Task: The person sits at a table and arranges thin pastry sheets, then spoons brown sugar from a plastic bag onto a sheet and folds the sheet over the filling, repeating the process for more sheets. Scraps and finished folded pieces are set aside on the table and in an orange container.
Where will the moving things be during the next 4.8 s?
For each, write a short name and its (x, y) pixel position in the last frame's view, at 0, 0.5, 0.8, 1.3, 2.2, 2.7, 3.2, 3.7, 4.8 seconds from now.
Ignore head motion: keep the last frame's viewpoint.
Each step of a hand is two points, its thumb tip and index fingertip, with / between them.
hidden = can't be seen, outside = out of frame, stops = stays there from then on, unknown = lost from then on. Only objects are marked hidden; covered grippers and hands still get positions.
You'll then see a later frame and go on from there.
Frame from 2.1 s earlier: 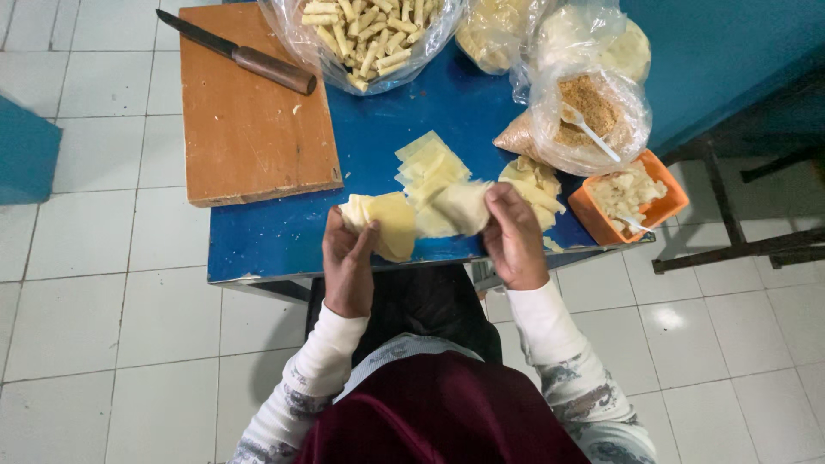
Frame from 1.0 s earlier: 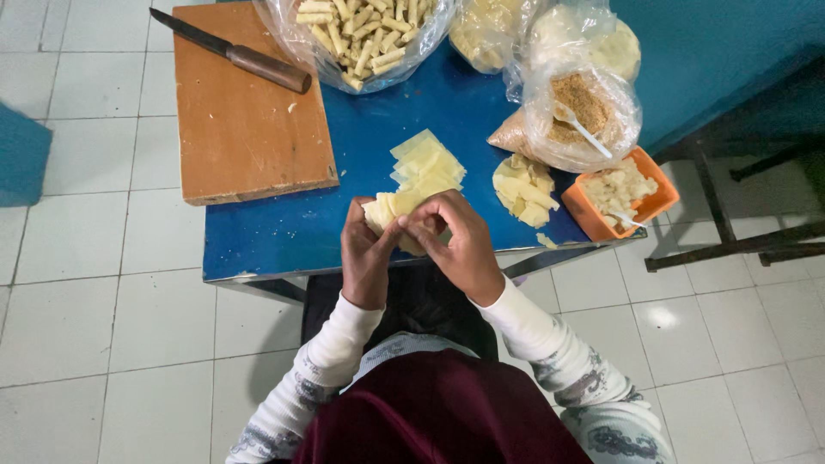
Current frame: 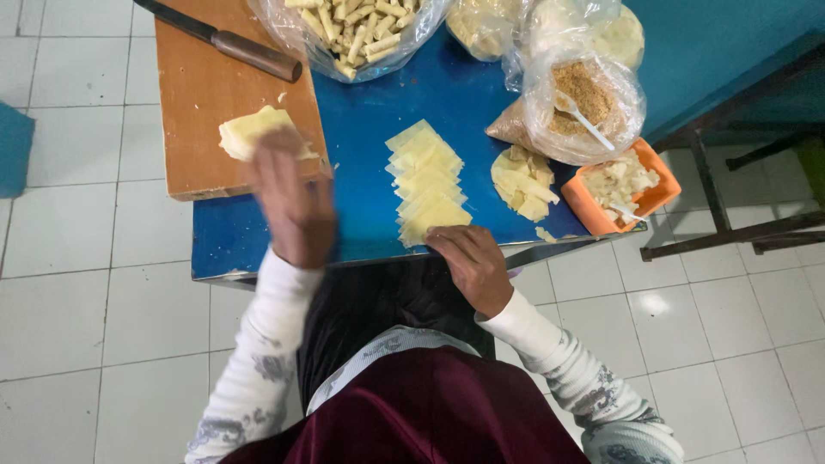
left hand: (325, 171)/(307, 140) (428, 267)/(430, 231) (427, 264)/(429, 231) (426, 263)/(430, 230) (425, 260)/(431, 232) (424, 261)/(431, 232) (427, 260)/(425, 224) (429, 256)/(425, 223) (426, 236)/(414, 192)
right hand: (442, 247)/(431, 236) (596, 212)/(595, 193) (596, 241)/(615, 202) (629, 181)/(618, 172) (571, 204)/(587, 187) (567, 201)/(590, 182) (484, 228)/(445, 203) (487, 219)/(445, 197) (475, 197)/(431, 172)

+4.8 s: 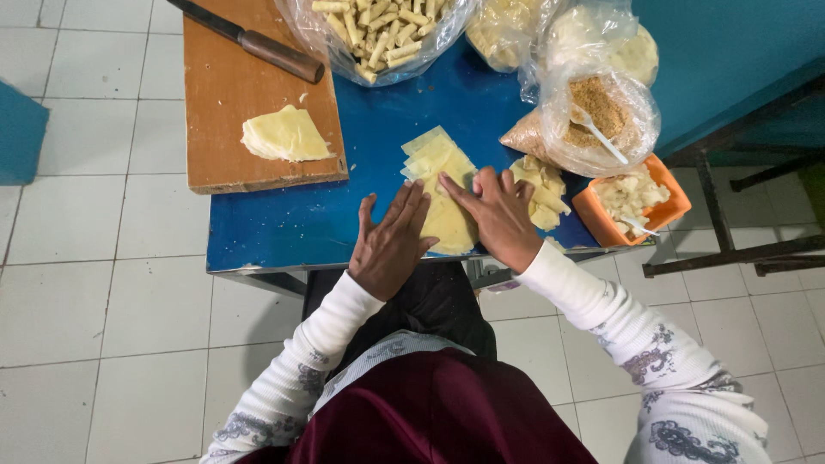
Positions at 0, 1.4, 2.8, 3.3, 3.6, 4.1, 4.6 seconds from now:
left hand: (434, 240)/(424, 196) (440, 230)/(427, 206) (447, 229)/(429, 202) (446, 228)/(429, 200) (446, 228)/(428, 200) (446, 229)/(429, 199) (430, 224)/(419, 201)
right hand: (484, 205)/(442, 178) (472, 179)/(429, 153) (457, 153)/(419, 131) (473, 167)/(441, 143) (477, 161)/(453, 135) (479, 174)/(454, 149) (641, 239)/(621, 184)

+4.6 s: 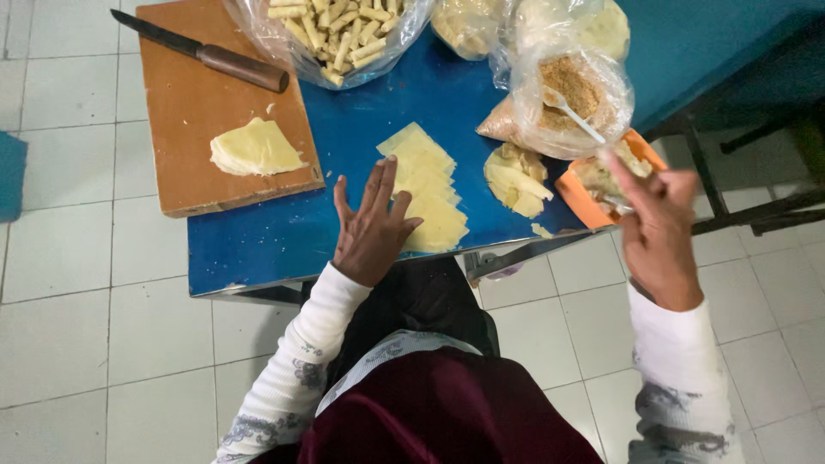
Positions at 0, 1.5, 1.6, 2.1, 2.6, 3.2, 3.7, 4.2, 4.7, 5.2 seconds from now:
white plastic sugar spoon: (574, 116) (574, 116) (574, 116) (574, 116) (574, 116) (597, 101) (585, 109) (578, 123) (509, 185) (462, 228)
left hand: (418, 221)/(404, 199) (419, 261)/(413, 221) (421, 260)/(414, 221) (423, 259)/(415, 221) (419, 246)/(414, 223) (416, 238)/(408, 231) (407, 234)/(408, 227) (408, 242)/(404, 219) (406, 246)/(397, 220) (416, 236)/(410, 213)
right hand: (630, 215)/(604, 162) (480, 235)/(434, 210) (468, 220)/(419, 197) (480, 238)/(434, 212) (558, 180)/(541, 161) (624, 131)/(625, 126) (607, 132)/(609, 129) (604, 142)/(602, 134) (550, 203)/(539, 198) (497, 235)/(493, 226)

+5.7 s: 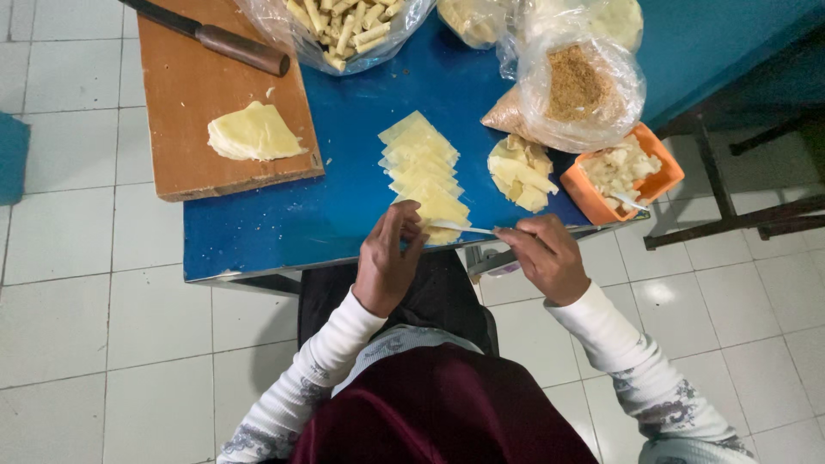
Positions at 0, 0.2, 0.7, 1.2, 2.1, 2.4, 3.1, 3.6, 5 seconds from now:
thin yellow pastry sheet: (437, 218) (437, 218) (437, 218) (439, 218) (439, 219) (438, 219) (437, 222) (437, 216) (450, 165)
white plastic sugar spoon: (464, 228) (524, 185) (587, 111) stops
left hand: (425, 236)/(418, 207) (427, 246)/(423, 214) (427, 246)/(427, 219) (436, 251)/(431, 220) (438, 252)/(433, 225) (424, 230)/(428, 221) (433, 224)/(429, 222) (432, 217)/(429, 215) (437, 258)/(435, 223)
right hand: (508, 239)/(500, 231) (562, 206)/(560, 198) (501, 213)/(499, 195) (468, 227)/(472, 215) (457, 232)/(450, 221) (449, 218)/(449, 211) (445, 231)/(447, 219) (441, 227)/(446, 211) (453, 154)/(447, 102)

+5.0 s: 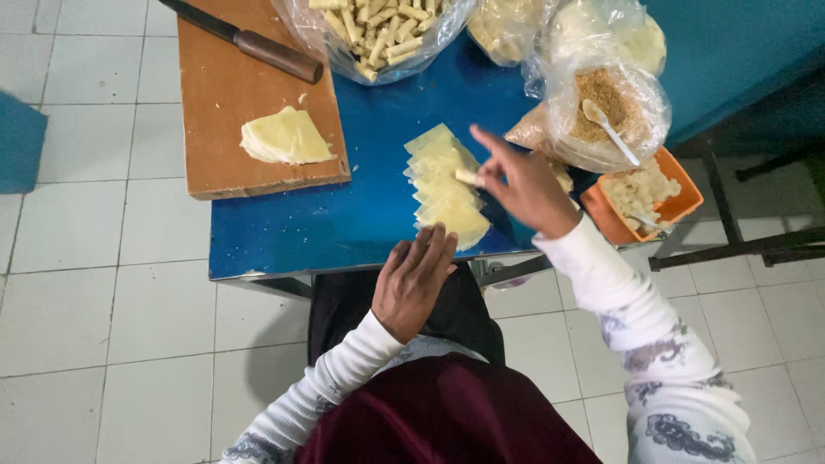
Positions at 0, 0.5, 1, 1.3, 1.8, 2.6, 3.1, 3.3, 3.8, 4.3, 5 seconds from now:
white plastic sugar spoon: (611, 133) (611, 133) (605, 129) (601, 132) (613, 129) (495, 211) (471, 227) (471, 230) (621, 111) (604, 123) (604, 123)
left hand: (450, 268)/(451, 234) (446, 262)/(444, 235) (426, 239)/(415, 236) (423, 239)/(420, 236) (425, 233)/(424, 226) (421, 232)/(419, 213) (420, 236)/(420, 207) (420, 231)/(422, 208) (429, 233)/(438, 208) (428, 233)/(431, 200) (431, 231)/(433, 196)
right hand: (472, 167)/(469, 116) (617, 59)/(609, 51) (615, 144)/(618, 132) (613, 139)/(613, 132) (632, 140)/(629, 128) (523, 217)/(512, 210) (500, 236)/(488, 225) (502, 241)/(489, 230) (626, 134)/(626, 117) (483, 228)/(491, 220) (478, 223)/(483, 219)

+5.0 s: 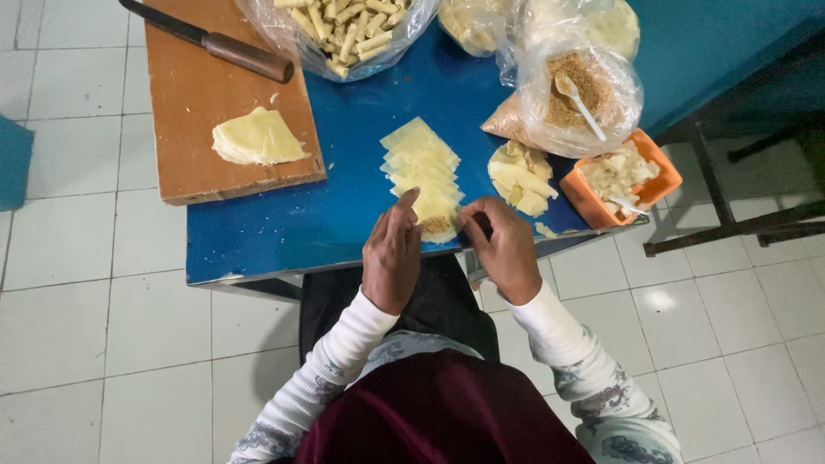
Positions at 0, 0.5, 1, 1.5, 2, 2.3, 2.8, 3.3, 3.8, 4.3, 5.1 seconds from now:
thin yellow pastry sheet: (436, 218) (436, 221) (436, 222) (434, 217) (434, 215) (432, 219) (432, 217) (430, 215) (429, 214) (442, 167) (448, 137)
left hand: (416, 226)/(415, 190) (433, 245)/(427, 209) (437, 252)/(430, 218) (434, 247)/(432, 223) (421, 212)/(422, 214) (428, 229)/(426, 223) (434, 218)/(426, 215) (423, 218)/(422, 210) (426, 218)/(420, 206) (435, 253)/(430, 217) (437, 248)/(434, 215)
right hand: (464, 216)/(468, 212) (460, 236)/(454, 226) (459, 235)/(454, 224) (451, 214)/(452, 208) (447, 217)/(444, 207) (443, 229)/(443, 215) (442, 219)/(443, 211) (440, 219)/(442, 208) (443, 219)/(438, 205) (458, 188)/(425, 154) (446, 129)/(437, 122)

